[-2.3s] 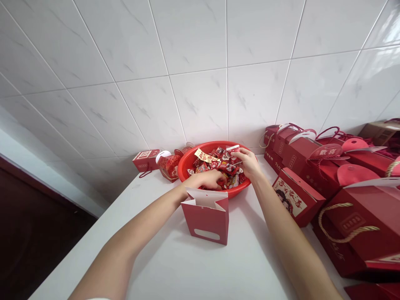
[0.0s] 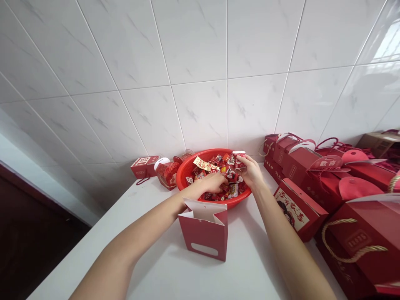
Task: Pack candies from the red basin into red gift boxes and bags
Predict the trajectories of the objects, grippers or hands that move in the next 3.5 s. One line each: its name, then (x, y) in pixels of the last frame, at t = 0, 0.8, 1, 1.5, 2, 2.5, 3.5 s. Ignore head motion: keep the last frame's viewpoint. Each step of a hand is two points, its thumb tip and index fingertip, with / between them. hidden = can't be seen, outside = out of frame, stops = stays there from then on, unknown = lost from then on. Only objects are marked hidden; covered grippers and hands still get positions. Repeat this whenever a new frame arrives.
red gift bag with window: (204, 233) (204, 233) (206, 235) (211, 228) (211, 229) (212, 232) (210, 219)
handful of wrapped candies: (239, 161) (241, 161) (238, 171) (206, 188) (208, 192) (207, 207) (203, 246)
right hand: (236, 157)/(239, 157) (244, 160)/(239, 148) (241, 173)/(235, 159) (201, 196)/(206, 196) (203, 202)/(201, 199) (204, 219)/(195, 210) (214, 210)/(209, 199)

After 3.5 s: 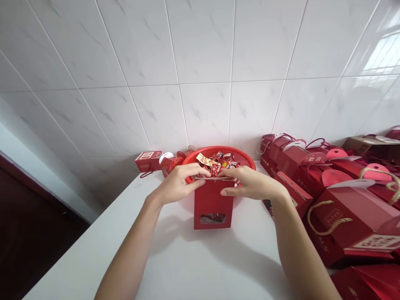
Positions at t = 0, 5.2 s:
right hand: (221, 190)/(216, 183) outside

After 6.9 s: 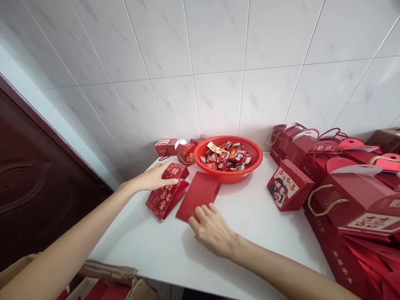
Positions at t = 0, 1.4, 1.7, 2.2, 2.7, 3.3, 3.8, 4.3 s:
red gift bag with window: (199, 197) (222, 197) stops
flat red floral gift bags: (168, 192) (166, 175) stops
left hand: (179, 180)/(174, 161) (223, 159)/(217, 161) unknown
right hand: (198, 224)/(197, 226) (230, 142)/(231, 148) (227, 143)/(229, 147) (230, 147)/(231, 147) (235, 141)/(241, 146) (234, 140)/(236, 144) stops

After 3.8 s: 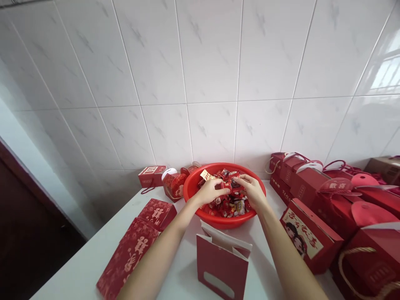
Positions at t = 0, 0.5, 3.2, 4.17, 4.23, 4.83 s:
left hand: (231, 190)/(226, 190) (223, 183)/(223, 182) (227, 183)/(225, 186) (226, 188)/(226, 172) (226, 185)/(225, 171) (210, 209)/(208, 207)

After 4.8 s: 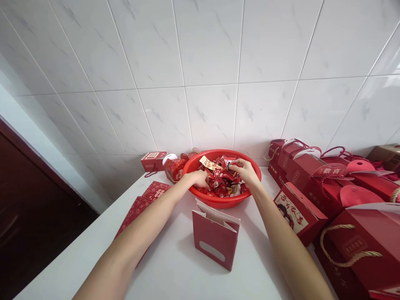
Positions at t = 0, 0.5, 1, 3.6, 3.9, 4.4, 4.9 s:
left hand: (207, 191)/(206, 189) (208, 200)/(210, 192) (217, 201)/(216, 201) (228, 202)/(232, 196) (227, 198)/(226, 200) (224, 177)/(220, 178) (222, 175)/(222, 168)

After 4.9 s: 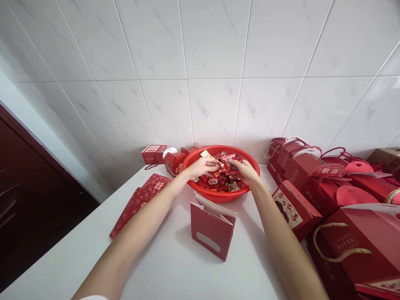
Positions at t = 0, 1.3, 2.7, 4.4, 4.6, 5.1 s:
handful of wrapped candies: (233, 165) (239, 176) (237, 180) (229, 184) (212, 195) (221, 185)
left hand: (221, 171)/(221, 164) (210, 203)/(223, 209) (219, 194)/(229, 192) unknown
right hand: (227, 160)/(229, 162) (222, 192)/(231, 182) (233, 192)/(231, 186) (214, 199)/(220, 188) (199, 211)/(213, 199) (212, 199)/(212, 181)

